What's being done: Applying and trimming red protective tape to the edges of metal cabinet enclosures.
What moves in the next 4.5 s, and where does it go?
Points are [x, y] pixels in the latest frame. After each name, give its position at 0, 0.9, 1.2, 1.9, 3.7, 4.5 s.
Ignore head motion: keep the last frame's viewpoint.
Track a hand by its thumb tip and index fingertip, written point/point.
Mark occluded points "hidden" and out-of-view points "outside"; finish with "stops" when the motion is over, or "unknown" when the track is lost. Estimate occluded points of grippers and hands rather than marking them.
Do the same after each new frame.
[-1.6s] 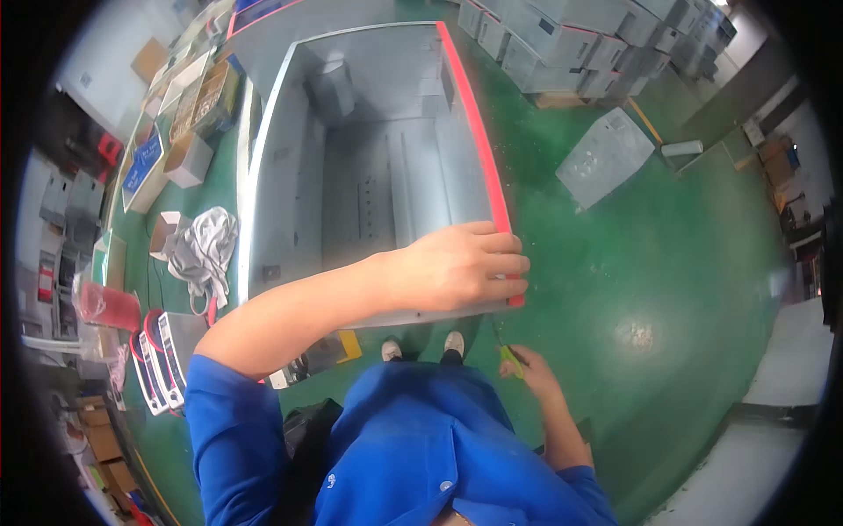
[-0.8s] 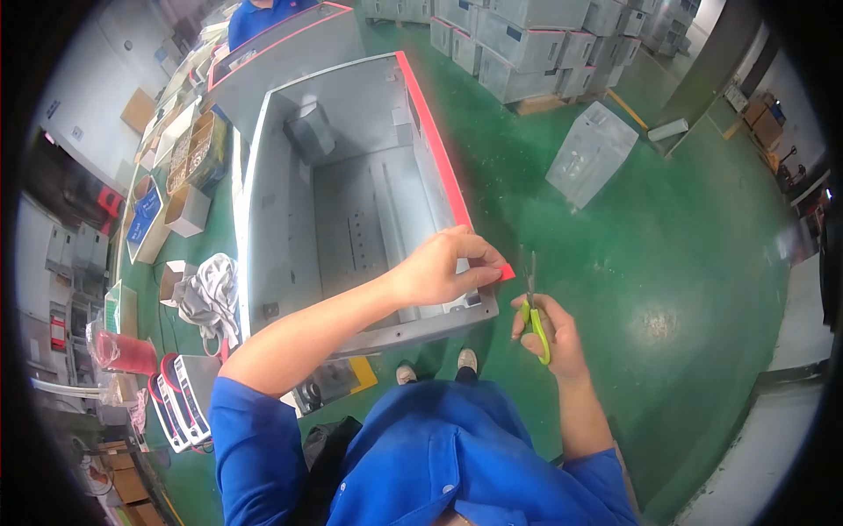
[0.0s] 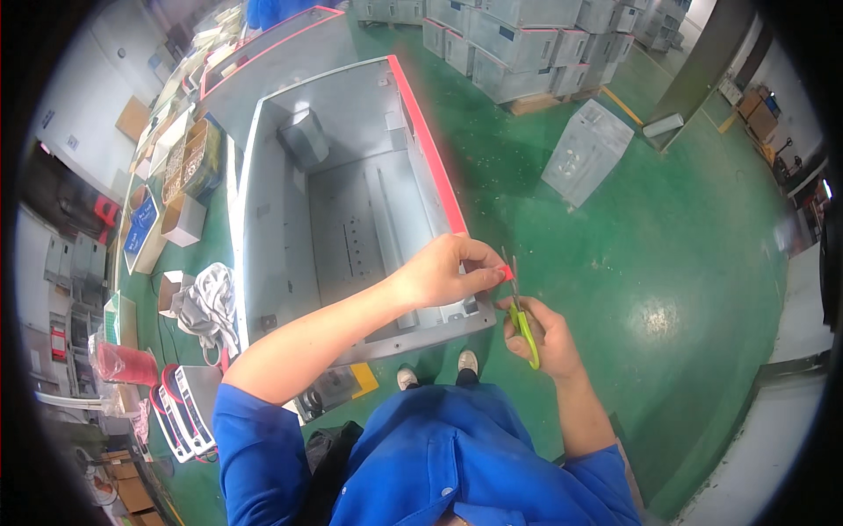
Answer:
green-handled scissors: [518, 313] [519, 312] [519, 310] [520, 310] [513, 313] [407, 402]
long red tape strip: [436, 163] [436, 163] [436, 163] [437, 162] [434, 191] [279, 125]
left hand: [498, 276]/[502, 275] [498, 278]/[500, 278] [498, 277]/[499, 276] [499, 279]/[501, 278] [447, 365]/[480, 347] [416, 417]/[414, 388]
right hand: [503, 344]/[502, 304] [502, 340]/[502, 308] [502, 336]/[503, 310] [503, 329]/[508, 311] [501, 318]/[496, 312] [403, 412]/[396, 404]

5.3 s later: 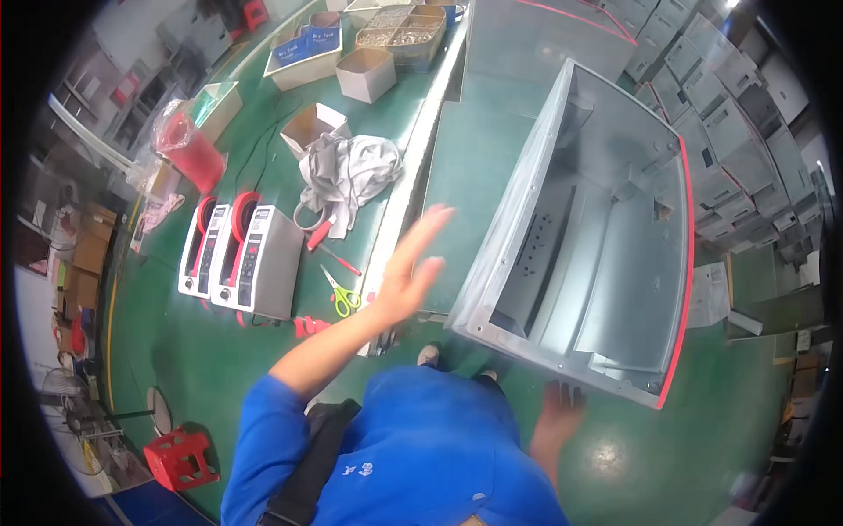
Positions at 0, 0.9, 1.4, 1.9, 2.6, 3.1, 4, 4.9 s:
gray metal cabinet enclosure: [593, 243] [629, 224] [613, 227] [586, 210] stops
long red tape strip: hidden hidden hidden hidden [226, 307] [319, 391] [682, 298] [664, 279]
left hand: [444, 263]/[445, 217] [657, 362]/[695, 305] [578, 236]/[566, 198] [561, 298]/[560, 253] [226, 307]/[224, 308] [327, 407]/[329, 397] [474, 300]/[476, 286] [449, 238]/[440, 243]
right hand: [581, 395]/[574, 381] [626, 389]/[620, 380] [639, 366]/[632, 361] [589, 295]/[581, 297] [435, 383]/[431, 384] [321, 407]/[320, 388] [754, 292]/[753, 293] [727, 283]/[725, 285]

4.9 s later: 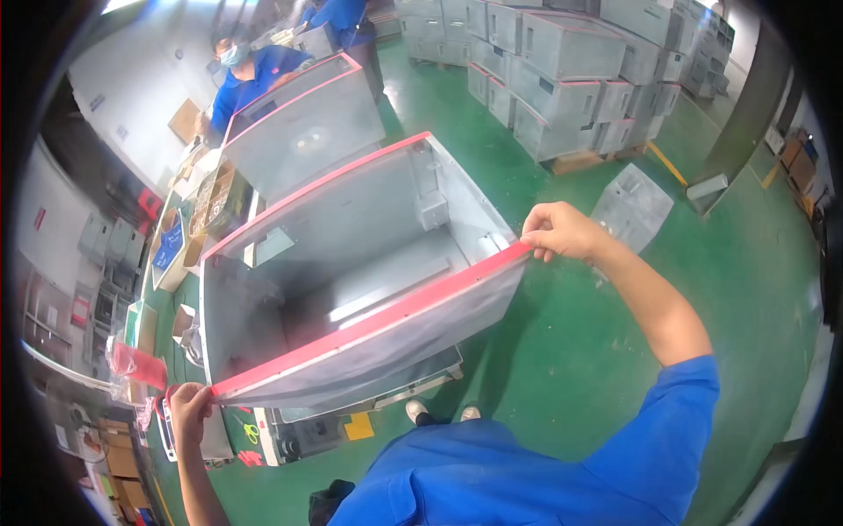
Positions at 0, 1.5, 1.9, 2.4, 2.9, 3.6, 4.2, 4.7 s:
long red tape strip: [375, 323] [378, 330] [377, 331] [369, 336] [362, 339] [346, 346] [341, 346] [336, 350]
right hand: [523, 238]/[528, 240] [523, 249]/[528, 249] [522, 250]/[529, 249] [526, 239]/[529, 242] [529, 241]/[533, 240] [456, 302]/[451, 269] [432, 327]/[411, 295] [394, 342]/[373, 307]

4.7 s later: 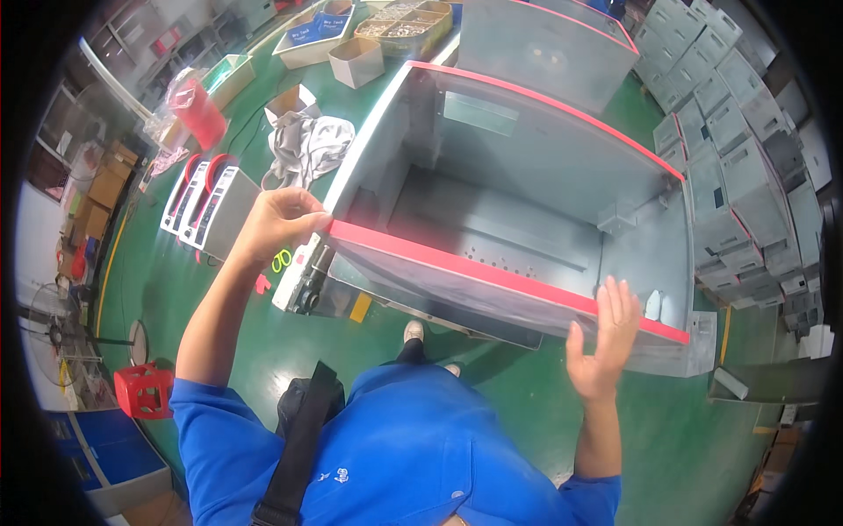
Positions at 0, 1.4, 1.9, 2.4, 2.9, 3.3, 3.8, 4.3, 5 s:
gray metal cabinet enclosure: [516, 213] [516, 213] [516, 213] [516, 213] [516, 213] [516, 213] [517, 225] [505, 229] [509, 226]
long red tape strip: [510, 281] [466, 268] [495, 279] [502, 284] [453, 265] [503, 280] [590, 293] stops
left hand: [326, 218]/[318, 220] [334, 220]/[331, 220] [339, 222]/[336, 220] [335, 219]/[324, 197] [308, 218]/[311, 204] [324, 245]/[332, 208] [314, 218]/[341, 198] [392, 285]/[406, 258] [345, 311]/[353, 298]
right hand: [579, 325]/[603, 290] [475, 302]/[484, 255] [430, 289]/[420, 244] [433, 283]/[420, 244] [367, 256]/[361, 222] [329, 254]/[332, 225] [676, 352]/[693, 344] [707, 275]/[712, 262] [455, 370]/[481, 344]

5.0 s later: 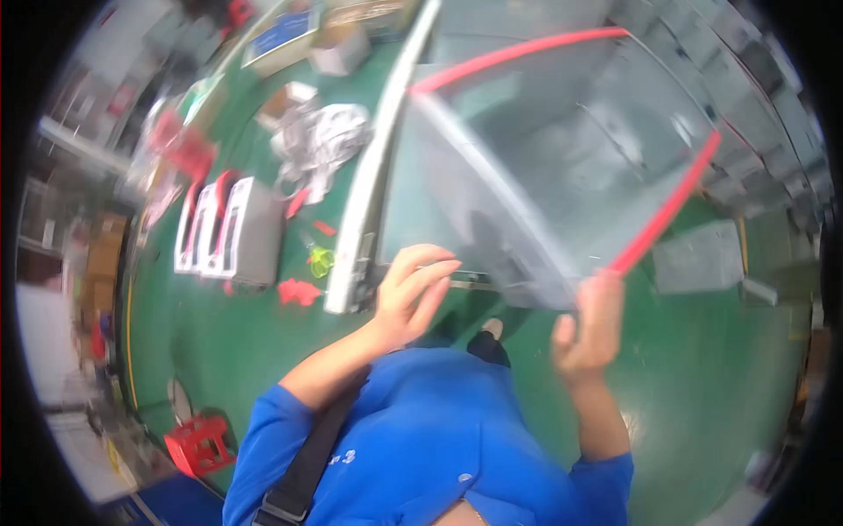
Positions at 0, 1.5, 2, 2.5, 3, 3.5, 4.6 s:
short red tape strip: hidden [446, 305] [512, 217] [500, 166] [512, 189] [515, 196] [514, 197]
left hand: [446, 284]/[456, 267] [402, 310]/[414, 287] [405, 162]/[410, 156] [388, 92]/[387, 95] [416, 85]/[412, 88] [424, 85]/[419, 88] [424, 85]/[417, 88]
right hand: [578, 312]/[597, 279] [517, 326]/[513, 312] [643, 302]/[645, 293] [625, 275]/[628, 275] [600, 297]/[599, 303] [595, 302]/[594, 307] [592, 304]/[596, 309]

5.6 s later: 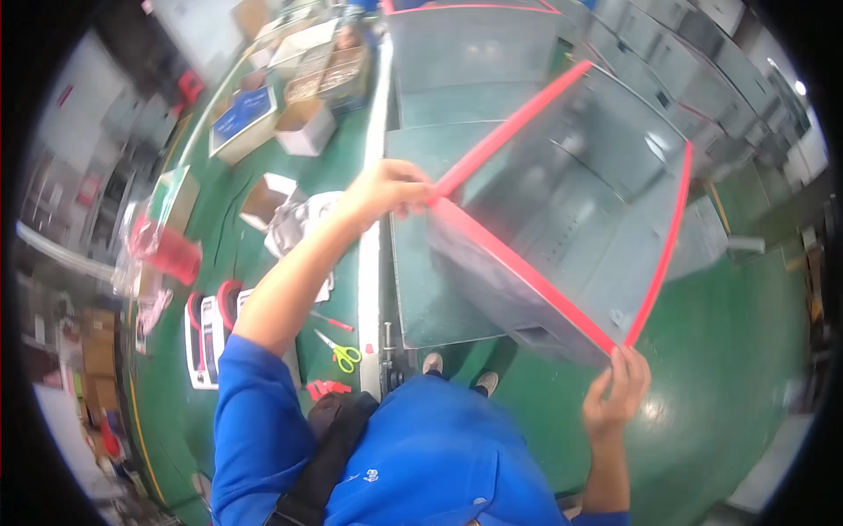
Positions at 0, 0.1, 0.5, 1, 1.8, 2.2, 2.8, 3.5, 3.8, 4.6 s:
left hand: [432, 192]/[428, 194] [436, 191]/[432, 193] [441, 190]/[437, 192] [441, 190]/[439, 190] [438, 193]/[438, 194] [443, 194]/[438, 193] [440, 187]/[440, 171] [425, 183]/[437, 177] [395, 206]/[391, 192] [525, 320]/[550, 290]
right hand: [615, 372]/[618, 350] [617, 370]/[623, 350] [620, 369]/[625, 348] [621, 371]/[625, 347] [620, 370]/[625, 348] [619, 371]/[625, 348] [613, 368]/[623, 346] [640, 360]/[640, 349] [628, 290]/[612, 262] [491, 227]/[463, 248]

